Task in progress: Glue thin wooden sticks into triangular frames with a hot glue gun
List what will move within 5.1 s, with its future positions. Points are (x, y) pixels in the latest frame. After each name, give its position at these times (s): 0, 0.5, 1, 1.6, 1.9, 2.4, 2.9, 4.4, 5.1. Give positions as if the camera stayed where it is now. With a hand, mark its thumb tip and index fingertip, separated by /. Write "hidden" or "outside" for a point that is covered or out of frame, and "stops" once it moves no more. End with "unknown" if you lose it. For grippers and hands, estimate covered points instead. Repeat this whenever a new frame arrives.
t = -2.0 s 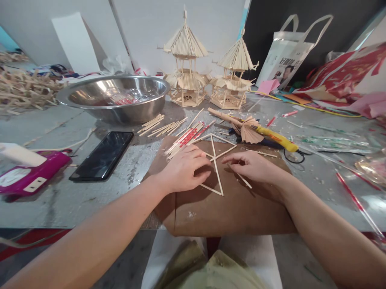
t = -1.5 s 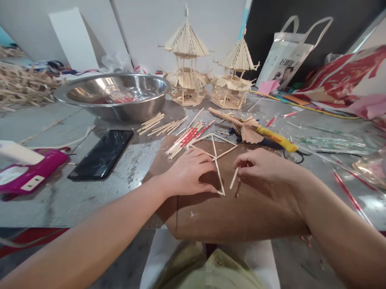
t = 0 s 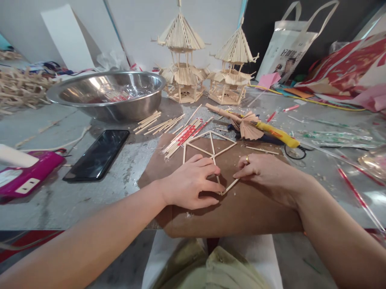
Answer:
thin wooden stick: (233, 184) (233, 184) (232, 185) (232, 185) (232, 184) (231, 183) (232, 183) (225, 160) (235, 163)
left hand: (218, 202)/(223, 193) (218, 199)/(223, 195) (218, 199)/(223, 195) (218, 199)/(223, 195) (217, 199)/(223, 195) (218, 199)/(223, 195) (217, 199)/(226, 195) (214, 186)/(220, 174) (226, 177)/(225, 159)
right hand: (242, 177)/(234, 182) (241, 179)/(234, 183) (239, 178)/(235, 183) (238, 178)/(236, 183) (236, 178)/(234, 182) (235, 178)/(232, 181) (236, 180)/(235, 181) (237, 162)/(235, 164) (246, 148)/(243, 151)

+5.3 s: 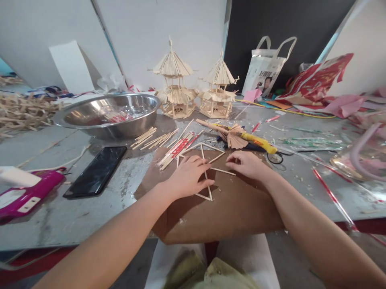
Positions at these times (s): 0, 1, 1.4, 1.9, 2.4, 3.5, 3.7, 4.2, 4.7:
thin wooden stick: (223, 171) (233, 163) (233, 164) (233, 164) (230, 167) (230, 182) (229, 185) (224, 191) (223, 194)
left hand: (214, 182)/(213, 167) (211, 183)/(212, 169) (210, 181)/(211, 168) (210, 180)/(211, 169) (205, 175)/(208, 167) (177, 145)/(179, 146) (179, 146)/(181, 147) (184, 149)/(184, 149) (195, 159)/(195, 161)
right hand: (227, 165)/(228, 165) (236, 164)/(238, 168) (235, 164)/(237, 168) (233, 164)/(237, 168) (237, 169)/(236, 171) (236, 178)/(236, 182) (232, 182)/(233, 184) (227, 189)/(230, 192) (227, 191)/(229, 193)

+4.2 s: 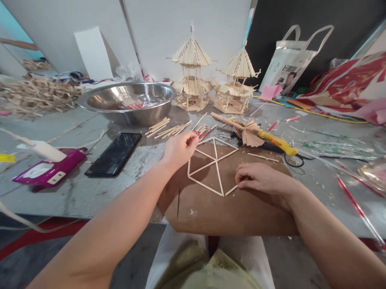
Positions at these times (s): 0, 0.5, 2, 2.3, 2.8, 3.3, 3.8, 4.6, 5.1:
thin wooden stick: (236, 187) (235, 189) (244, 179) (246, 184) (249, 170) (226, 147) (214, 139) stops
yellow hot glue gun: (279, 143) (279, 143) (273, 138) (274, 129) (287, 125) (287, 130) (273, 134) (260, 144) (260, 144)
left hand: (198, 140)/(197, 141) (209, 151)/(208, 153) (242, 184)/(236, 180) (238, 183)/(239, 183) (247, 173)/(245, 175) (231, 145)/(226, 148) (213, 136)/(213, 137) (208, 134)/(208, 134) (209, 135)/(209, 136)
right hand: (239, 185)/(241, 188) (239, 187)/(241, 189) (275, 144)/(278, 137) (274, 141)/(282, 132) (275, 133)/(276, 136) (270, 136)/(274, 135) (257, 146)/(258, 144) (249, 157)/(254, 152) unknown

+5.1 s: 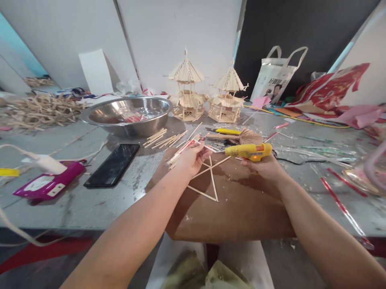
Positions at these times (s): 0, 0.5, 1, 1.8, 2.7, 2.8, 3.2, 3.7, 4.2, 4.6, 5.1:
thin wooden stick: (206, 146) (206, 146) (205, 145) (209, 149) (219, 155) (218, 155) stops
yellow hot glue gun: (249, 151) (249, 151) (248, 150) (253, 148) (257, 144) (257, 144) (256, 144) (257, 144) (259, 143) (271, 143) (263, 149)
left hand: (204, 144)/(203, 145) (204, 144)/(204, 144) (203, 143)/(204, 142) (210, 146)/(211, 143) (222, 157)/(225, 152) (222, 157)/(225, 152) (223, 157)/(225, 152) (222, 156)/(224, 151) (223, 155)/(224, 150) (218, 151)/(219, 148) (219, 151)/(219, 149)

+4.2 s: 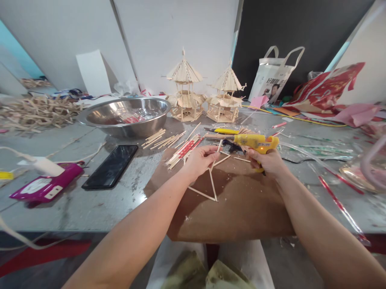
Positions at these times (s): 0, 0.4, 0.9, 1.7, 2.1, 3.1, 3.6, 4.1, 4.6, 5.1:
thin wooden stick: (217, 154) (214, 153) (214, 154) (221, 167) (228, 173) (230, 195) stops
yellow hot glue gun: (257, 142) (269, 142) (262, 148) (266, 148) stops
left hand: (221, 155)/(223, 150) (217, 151)/(218, 148) (218, 151)/(218, 149) (226, 161)/(222, 165) (219, 154)/(219, 157) (214, 200)/(212, 197) stops
right hand: (248, 150)/(250, 152) (266, 139)/(266, 142) (266, 145)/(273, 154) (228, 174)/(218, 174) (232, 179)/(224, 178) (232, 194)/(230, 198) stops

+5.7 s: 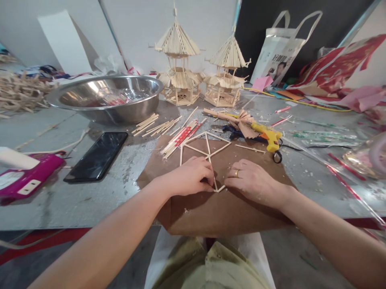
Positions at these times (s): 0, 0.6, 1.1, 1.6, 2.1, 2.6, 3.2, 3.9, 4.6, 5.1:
thin wooden stick: (249, 149) (248, 148) (238, 135) (224, 134) (225, 142) (214, 131) (206, 132) (214, 136) stops
yellow hot glue gun: (268, 135) (268, 135) (268, 135) (268, 135) (268, 135) (268, 135) (267, 134) (280, 116) (255, 129) (254, 129)
left hand: (214, 192)/(211, 190) (210, 183)/(209, 185) (216, 160)/(218, 155) (227, 138)/(226, 141) (228, 143)/(225, 145) (213, 126)/(208, 130) (210, 127)/(210, 131) (213, 138)/(217, 134) (208, 135)/(211, 131) (209, 136)/(213, 131)
right hand: (229, 184)/(226, 187) (254, 151)/(252, 152) (243, 144)/(238, 140) (230, 141)/(228, 139) (239, 133)/(233, 136) (228, 146)/(226, 152) (266, 133)/(275, 134) (270, 125)/(275, 124) (258, 137)/(251, 142) (257, 137)/(251, 143)

